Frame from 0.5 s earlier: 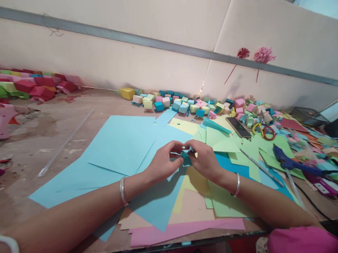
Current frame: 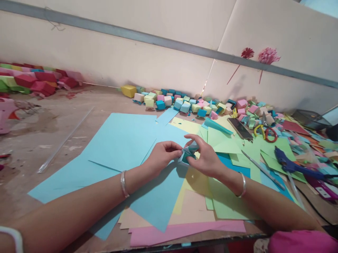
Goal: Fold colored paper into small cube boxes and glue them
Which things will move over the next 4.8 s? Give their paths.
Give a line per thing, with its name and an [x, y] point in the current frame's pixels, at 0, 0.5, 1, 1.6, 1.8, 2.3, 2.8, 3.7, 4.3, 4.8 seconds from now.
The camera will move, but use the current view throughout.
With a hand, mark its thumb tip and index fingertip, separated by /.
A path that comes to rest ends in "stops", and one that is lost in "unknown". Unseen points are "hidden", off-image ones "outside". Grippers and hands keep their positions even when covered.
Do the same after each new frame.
small light blue paper box: [187, 155] [189, 158] [191, 153] [189, 154] [186, 156] [186, 154] [188, 156] [187, 162] stops
left hand: [184, 153]/[183, 152] [185, 156]/[184, 155] [186, 156]/[184, 154] [188, 153]/[187, 153] [184, 156]/[184, 155] [183, 152]/[180, 154] [182, 155]/[184, 154] [186, 157]/[187, 161] [181, 156]/[184, 159] [184, 157]/[187, 158]
right hand: [190, 157]/[184, 139] [189, 157]/[182, 141] [189, 154]/[190, 131] [190, 151]/[189, 153] [188, 153]/[188, 156] [190, 153]/[191, 154] [197, 155]/[194, 155] [197, 161]/[192, 161] [190, 158]/[190, 159] [194, 154]/[190, 160]

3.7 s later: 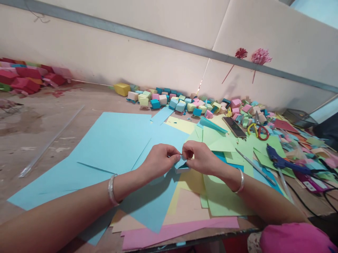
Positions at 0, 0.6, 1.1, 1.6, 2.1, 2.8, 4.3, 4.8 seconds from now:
left hand: [180, 157]/[182, 161] [176, 156]/[179, 159] [179, 157]/[181, 158] [175, 158]/[184, 147] [178, 143]/[186, 157] [181, 147]/[190, 166] [179, 147]/[192, 165] [182, 149]/[194, 164]
right hand: [192, 160]/[187, 160] [185, 157]/[185, 158] [189, 154]/[185, 160] [190, 156]/[185, 162] [183, 160]/[180, 161] [181, 158]/[181, 162] [183, 153]/[187, 160] [190, 158]/[186, 159]

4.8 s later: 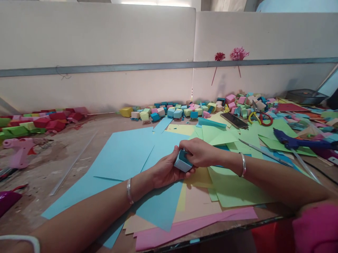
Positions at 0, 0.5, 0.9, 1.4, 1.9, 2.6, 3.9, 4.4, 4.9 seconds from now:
small light blue paper box: [183, 162] [184, 164] [183, 162] [177, 160] [179, 159] [180, 119] [182, 124] stops
left hand: [180, 146]/[194, 158] [183, 149]/[193, 160] [182, 147]/[193, 158] [171, 143]/[191, 158] [176, 144]/[191, 154] [185, 152]/[194, 163] [189, 160]/[194, 164] [189, 163]/[194, 164] [190, 164]/[194, 165]
right hand: [190, 154]/[186, 155] [189, 158]/[189, 161] [190, 160]/[187, 158] [189, 148]/[179, 152] [186, 161]/[184, 163] [187, 119]/[184, 118] [187, 128]/[187, 126] [188, 128]/[188, 125] [192, 124]/[186, 124]

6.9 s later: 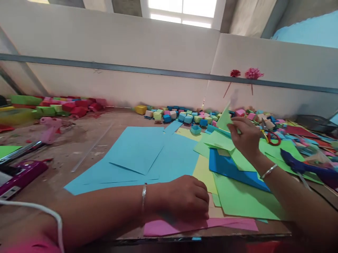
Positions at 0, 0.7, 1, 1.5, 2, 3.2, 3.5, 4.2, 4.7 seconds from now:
light green creased paper square: [226, 119] [184, 156] [185, 158] [182, 165] [187, 159] [187, 163] [190, 170] [194, 172] [198, 163]
left hand: [211, 219]/[207, 230] [179, 141]/[176, 137] [184, 143]/[180, 138] [187, 148]/[187, 148] [188, 148]/[187, 151] [189, 150]/[180, 158] [191, 156]/[180, 163] [194, 163]/[187, 170] [193, 161]/[189, 165]
right hand: [230, 125]/[225, 125] [194, 162]/[191, 164] [201, 163]/[194, 164] [197, 170]/[192, 169] [196, 157]/[203, 163] [196, 160]/[197, 161] [195, 159]/[196, 161] [197, 157]/[197, 160] [201, 149]/[202, 153]

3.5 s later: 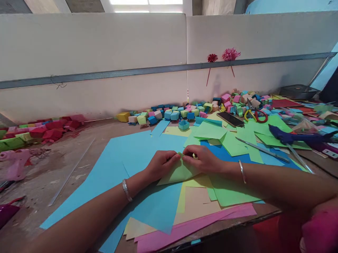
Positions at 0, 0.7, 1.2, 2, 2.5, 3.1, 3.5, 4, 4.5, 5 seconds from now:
light green creased paper square: [180, 171] [184, 172] [187, 162] [188, 152] [191, 160] [196, 160] [195, 159] [193, 159] stops
left hand: [179, 156]/[169, 166] [183, 163]/[177, 172] [182, 161]/[180, 166] [175, 153]/[178, 155] [174, 164]/[180, 165] [177, 168]/[193, 159] [177, 169]/[194, 167] [181, 177]/[185, 179] [166, 184]/[169, 193] [182, 180]/[175, 187]
right hand: [184, 158]/[185, 160] [185, 156]/[185, 159] [188, 146]/[190, 150] [191, 140]/[193, 143] [190, 149]/[193, 152] stops

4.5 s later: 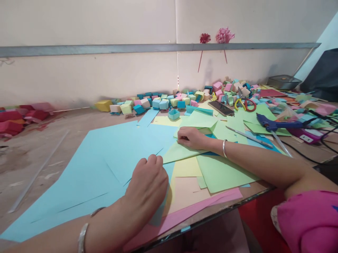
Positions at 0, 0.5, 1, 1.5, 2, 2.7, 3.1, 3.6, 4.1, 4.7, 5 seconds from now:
light green creased paper square: [181, 151] [181, 151] [183, 150] [186, 148] [189, 145] [189, 146] [184, 149] [179, 145] [174, 134] [167, 131] [168, 132]
left hand: [153, 177]/[158, 186] [171, 173]/[164, 179] [181, 171]/[179, 172] [186, 170]/[188, 166] [194, 162]/[200, 156] [196, 169]/[199, 155] [184, 176]/[185, 161] [159, 154]/[151, 157] [161, 142]/[159, 142] [158, 137]/[153, 139] [160, 137]/[156, 129]
right hand: [180, 141]/[182, 143] [180, 140]/[183, 143] [179, 139]/[182, 141] [180, 140]/[181, 141] [181, 139]/[181, 140] [180, 140]/[182, 140] [179, 140]/[181, 140] [179, 132]/[182, 133] [182, 124]/[180, 120] [179, 133]/[173, 128] [181, 131]/[181, 133]

